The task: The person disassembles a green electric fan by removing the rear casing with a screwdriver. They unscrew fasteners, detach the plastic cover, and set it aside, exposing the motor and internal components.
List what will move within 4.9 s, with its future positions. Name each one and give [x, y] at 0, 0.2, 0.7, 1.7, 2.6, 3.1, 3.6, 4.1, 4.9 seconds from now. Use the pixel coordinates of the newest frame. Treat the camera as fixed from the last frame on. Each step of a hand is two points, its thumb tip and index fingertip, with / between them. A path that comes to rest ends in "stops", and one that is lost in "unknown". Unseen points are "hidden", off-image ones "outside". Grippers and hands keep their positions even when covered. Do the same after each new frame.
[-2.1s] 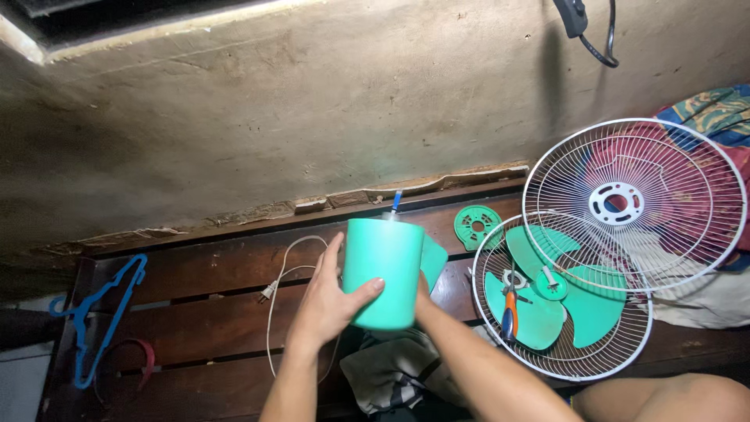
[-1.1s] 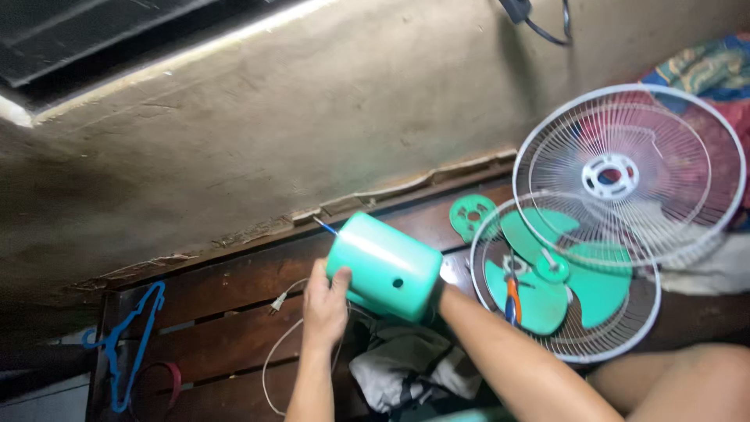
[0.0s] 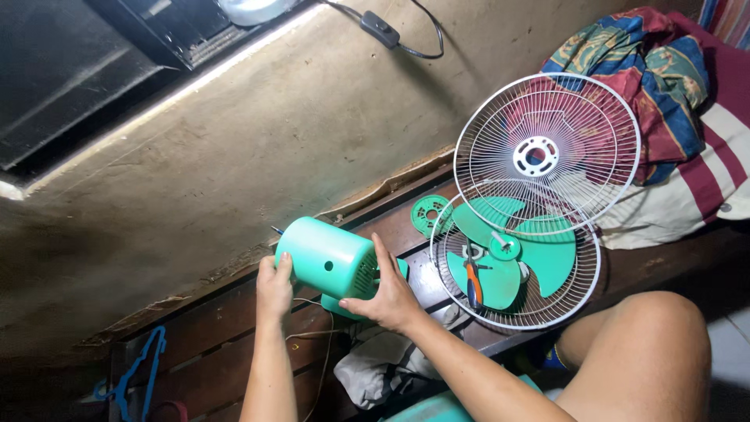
green fan body with motor casing: [329, 260] [332, 262] [344, 268] [306, 250] [313, 256] [326, 257] [329, 259] [330, 260] [349, 267]
left hand: [287, 254]/[289, 263] [291, 252]/[295, 265] [311, 272]/[300, 269] [278, 243]/[256, 228] [269, 223]/[275, 217] [272, 221]/[280, 214] [273, 223]/[278, 214] [272, 223]/[279, 214] [289, 233]/[290, 219]
right hand: [343, 306]/[380, 233] [347, 306]/[381, 233] [362, 312]/[388, 241] [305, 297]/[352, 220] [309, 297]/[354, 229] [325, 301]/[371, 233] [333, 304]/[377, 238] [338, 306]/[377, 240] [372, 317]/[401, 247]

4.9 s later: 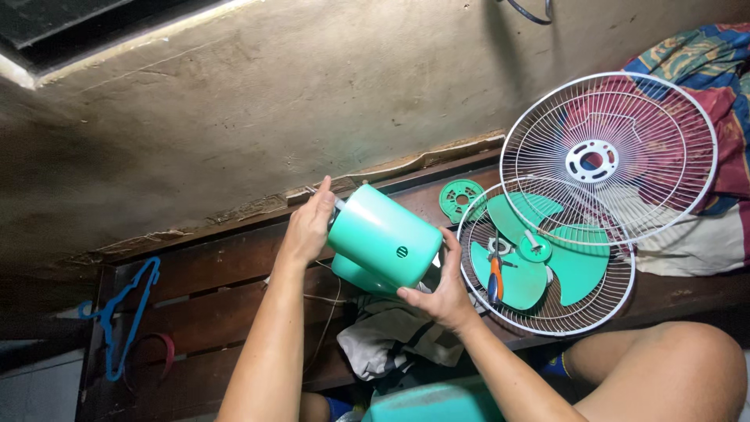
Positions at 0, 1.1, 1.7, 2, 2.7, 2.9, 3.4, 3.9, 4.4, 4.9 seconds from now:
green fan body with motor casing: [383, 240] [371, 234] [371, 230] [355, 221] [334, 212] [332, 213] [320, 215] [312, 222] [306, 221] [303, 223]
left hand: [327, 192]/[326, 178] [340, 200]/[335, 198] [343, 197]/[328, 208] [321, 186]/[319, 186] [305, 177]/[294, 185] [305, 177]/[294, 188] [290, 178]/[276, 177] [287, 180]/[277, 185] [280, 180]/[275, 185] [277, 181]/[272, 189]
right hand: [401, 296]/[440, 230] [378, 281]/[426, 216] [379, 277]/[425, 215] [362, 267]/[415, 202] [330, 257]/[388, 190] [330, 259]/[389, 192] [404, 268]/[422, 240] [530, 278]/[538, 271] [540, 272]/[533, 264] [540, 272]/[536, 271]

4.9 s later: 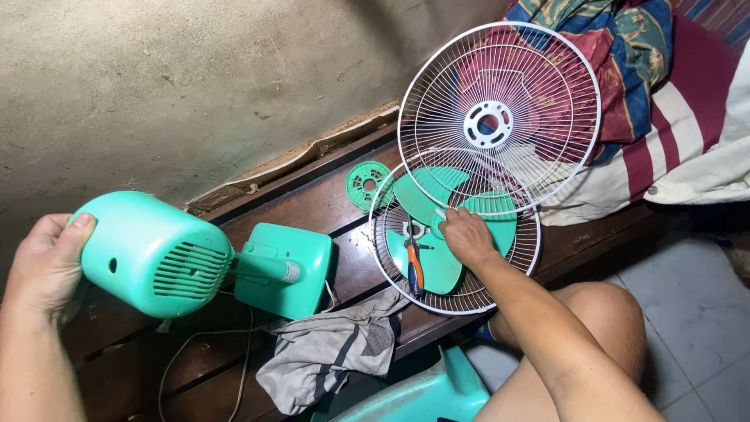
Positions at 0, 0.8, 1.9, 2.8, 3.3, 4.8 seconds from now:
green fan body with motor casing: [158, 258] [171, 261] [203, 247] [206, 250] [210, 247] [229, 266]
left hand: [89, 217]/[91, 226] [102, 228]/[95, 226] [139, 213]/[137, 218] [144, 216]/[147, 221] [151, 217]/[150, 220] [300, 291]/[246, 240]
right hand: [451, 234]/[448, 233] [431, 226]/[430, 222] [273, 265]/[267, 263] [259, 273]/[255, 269] [264, 263]/[276, 255] [323, 378]/[317, 364]

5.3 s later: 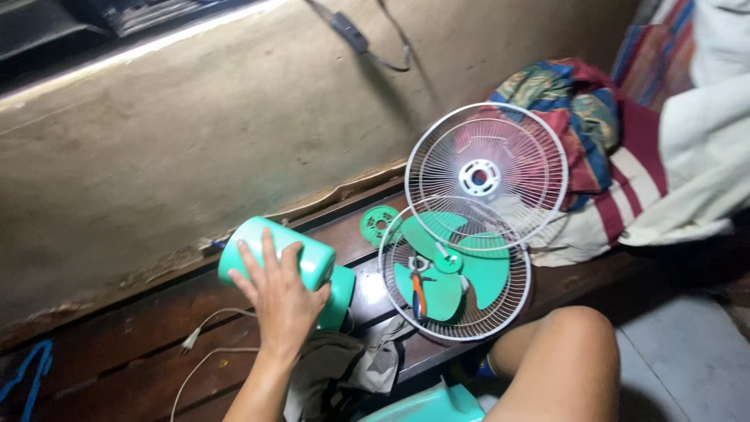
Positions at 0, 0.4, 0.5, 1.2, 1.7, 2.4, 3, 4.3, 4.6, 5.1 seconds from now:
green fan body with motor casing: [281, 260] [285, 263] [286, 262] [286, 262] [286, 260] [253, 249] [233, 248] [229, 252] [228, 257] [234, 255]
orange and blue screwdriver: [417, 288] [418, 286] [418, 286] [416, 289] [391, 298] [359, 306] [314, 285] [310, 294] [307, 301] [320, 298]
left hand: [328, 291]/[297, 248] [329, 291]/[301, 249] [330, 292]/[301, 249] [330, 291]/[302, 250] [331, 286]/[302, 245] [282, 268]/[246, 224] [256, 263]/[220, 220] [247, 261]/[218, 225] [248, 257]/[219, 225] [233, 236]/[233, 220]
right hand: [388, 307]/[388, 295] [413, 294]/[421, 282] [415, 303]/[428, 287] [406, 301]/[426, 286] [392, 308]/[398, 292] [377, 331]/[370, 300] [331, 308]/[328, 282] [336, 318]/[328, 289] [334, 327]/[324, 296] [343, 321]/[352, 299]

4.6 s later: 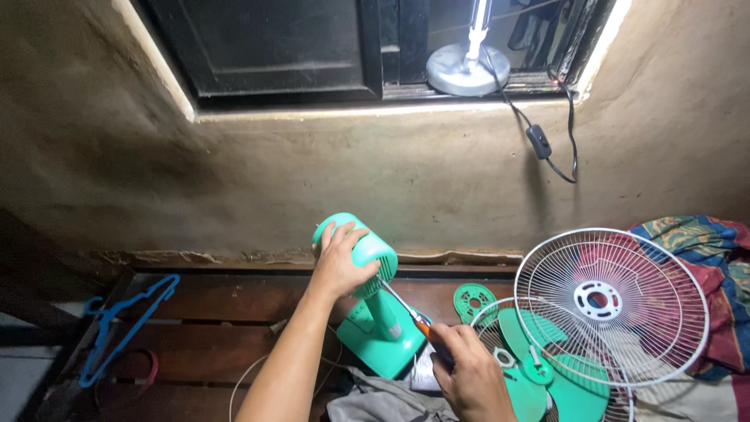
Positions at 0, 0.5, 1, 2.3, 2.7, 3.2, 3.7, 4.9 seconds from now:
green fan body with motor casing: [362, 258] [367, 259] [377, 265] [381, 267] stops
orange and blue screwdriver: [420, 324] [428, 327] [439, 336] stops
left hand: [377, 265]/[366, 231] [375, 244]/[377, 232] [396, 254]/[378, 231] stops
right hand: [432, 357]/[434, 326] [441, 356]/[454, 341] [446, 362]/[456, 339] [443, 362]/[454, 353] [451, 356]/[457, 349] [450, 364]/[461, 356] [450, 362]/[463, 352] [448, 354]/[460, 352]

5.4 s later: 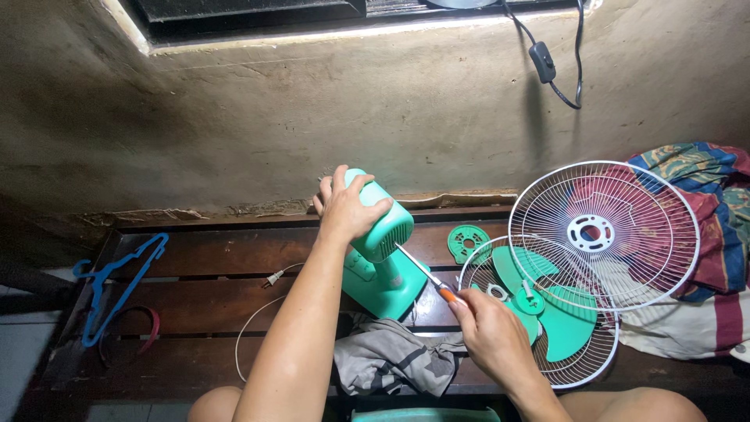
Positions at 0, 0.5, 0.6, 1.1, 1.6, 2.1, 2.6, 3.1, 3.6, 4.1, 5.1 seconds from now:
right hand: [452, 305]/[459, 302] [449, 317]/[463, 305] [450, 312]/[460, 304] [447, 313]/[464, 302] [440, 315]/[456, 291] [437, 308]/[449, 295] [440, 306]/[454, 294] [444, 302]/[451, 295] [438, 309]/[454, 295] [443, 300]/[456, 303] [443, 297]/[448, 292]

